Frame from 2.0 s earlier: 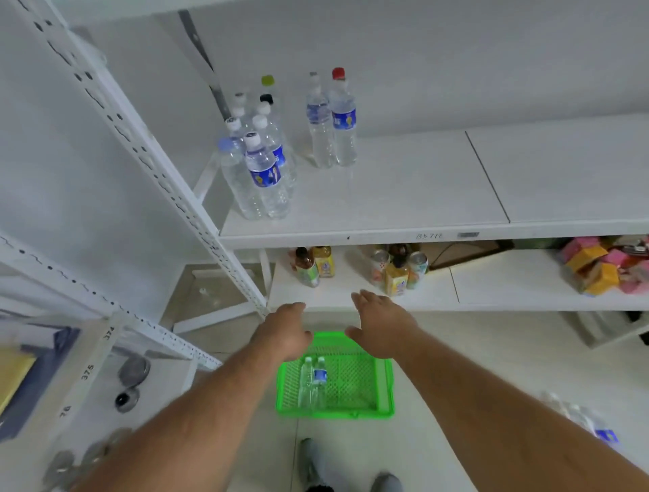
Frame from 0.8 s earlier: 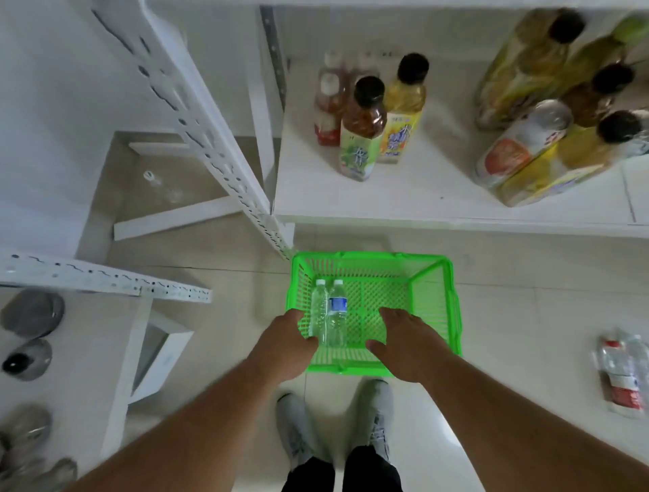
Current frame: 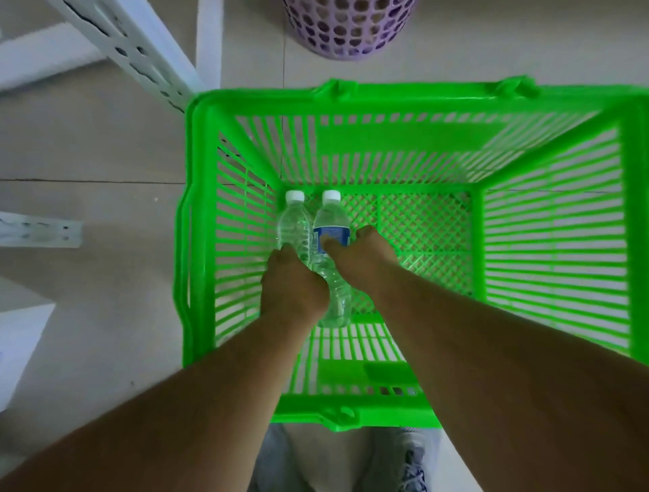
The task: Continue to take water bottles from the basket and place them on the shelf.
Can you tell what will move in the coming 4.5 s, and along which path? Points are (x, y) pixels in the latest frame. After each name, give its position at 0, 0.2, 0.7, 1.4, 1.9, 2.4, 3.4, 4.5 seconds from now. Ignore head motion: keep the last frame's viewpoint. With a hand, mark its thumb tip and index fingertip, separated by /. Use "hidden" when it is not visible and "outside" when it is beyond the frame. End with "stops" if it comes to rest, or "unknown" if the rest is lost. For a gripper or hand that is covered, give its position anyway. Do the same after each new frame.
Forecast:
clear unlabeled water bottle: (294, 239) (305, 238) (331, 256) hidden hidden hidden hidden hidden
blue-label water bottle: (332, 259) (344, 257) (371, 258) hidden hidden hidden hidden hidden
left hand: (308, 277)/(296, 252) (317, 277)/(301, 242) (348, 267)/(324, 270) unknown
right hand: (324, 237)/(352, 237) (342, 242)/(370, 241) (349, 227)/(373, 244) unknown

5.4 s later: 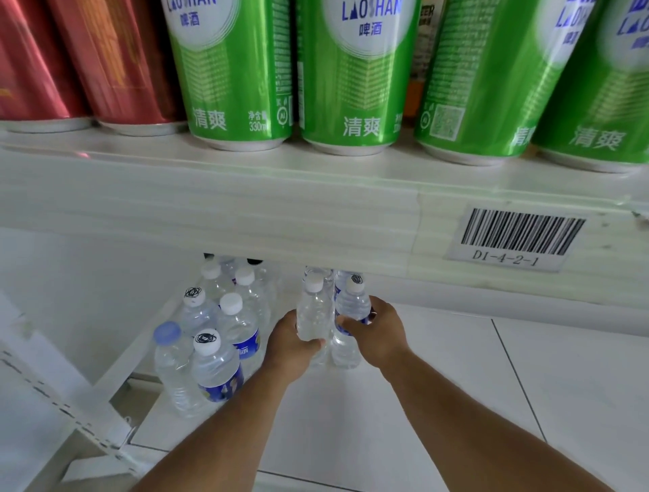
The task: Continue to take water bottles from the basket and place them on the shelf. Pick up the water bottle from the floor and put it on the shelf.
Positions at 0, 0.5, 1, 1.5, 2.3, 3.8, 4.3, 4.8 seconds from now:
left hand: (323, 341)/(317, 317) (324, 350)/(314, 321) (321, 418)/(313, 362) outside unknown
right hand: (343, 324)/(349, 317) (339, 329)/(352, 316) (354, 397)/(383, 365) outside unknown

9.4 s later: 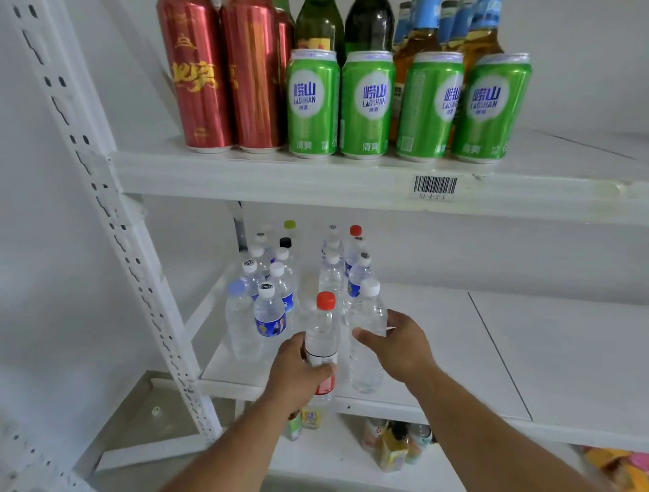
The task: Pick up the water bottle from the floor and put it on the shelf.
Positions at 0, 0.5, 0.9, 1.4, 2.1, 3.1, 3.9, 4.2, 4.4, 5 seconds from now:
red-cap, red-label water bottle: (322, 347) (330, 318) (332, 307) stops
clear unlabeled water bottle: (368, 336) (362, 316) (362, 304) stops
left hand: (334, 368)/(323, 346) (343, 337)/(332, 315) (347, 324)/(332, 300) (342, 326)/(328, 303) (336, 369)/(332, 335) outside outside outside outside outside
right hand: (356, 327)/(363, 319) (354, 316)/(360, 305) (353, 309)/(358, 288) (357, 315)/(362, 295) (363, 351)/(381, 336) outside unknown

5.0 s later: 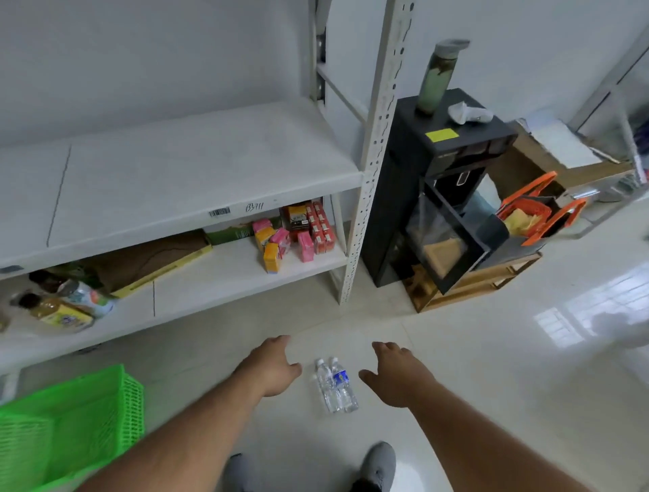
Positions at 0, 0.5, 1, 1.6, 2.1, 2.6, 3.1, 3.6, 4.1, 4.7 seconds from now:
clear unlabeled water bottle: (327, 385) (327, 385) (327, 385) (327, 385) (328, 387) (324, 383) (286, 348) (209, 346) (24, 479) outside
blue-label water bottle: (343, 383) (343, 383) (343, 383) (343, 383) (342, 385) (339, 377) (308, 314) (251, 282) (37, 411) hidden
left hand: (303, 364)/(286, 333) (291, 385)/(267, 365) (307, 396)/(287, 390) (329, 393)/(312, 395) (336, 388)/(330, 389) (331, 386)/(324, 385) (301, 357)/(288, 349) (242, 361)/(213, 347) (84, 487)/(20, 485) outside
right hand: (360, 368)/(376, 346) (361, 374)/(372, 351) (350, 366)/(361, 353) (345, 377)/(353, 371) (338, 378)/(343, 383) (334, 371)/(338, 374) (300, 308)/(300, 304) (232, 282)/(223, 255) outside unknown

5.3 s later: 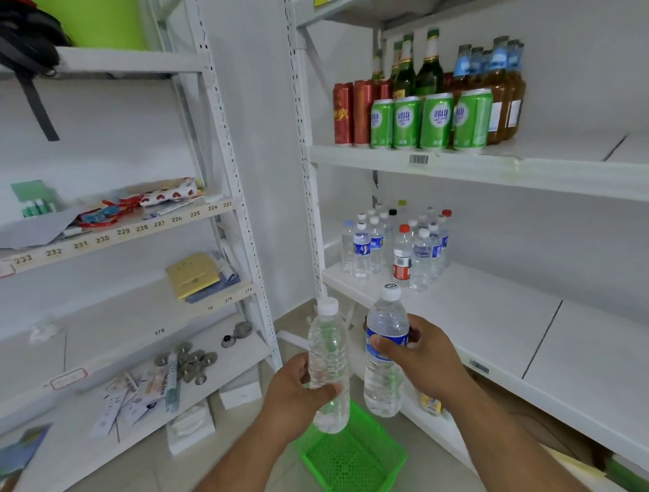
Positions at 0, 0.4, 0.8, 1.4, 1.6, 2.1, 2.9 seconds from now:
clear unlabeled water bottle: (329, 365) (327, 322) (310, 294) (353, 276) (363, 268) (381, 258) (393, 265)
blue-label water bottle: (385, 351) (374, 310) (345, 291) (379, 272) (387, 265) (396, 257) (405, 260)
left hand: (338, 389)/(330, 366) (333, 342)/(328, 322) (311, 311)/(314, 295) (350, 292)/(353, 279) (361, 284)/(363, 272) (380, 269)/(380, 259) (393, 274)/(394, 262)
right hand: (376, 340)/(380, 323) (365, 300)/(370, 290) (340, 283)/(345, 277) (374, 267)/(382, 261) (381, 261)/(389, 257) (390, 254)/(398, 252) (397, 259)/(410, 252)

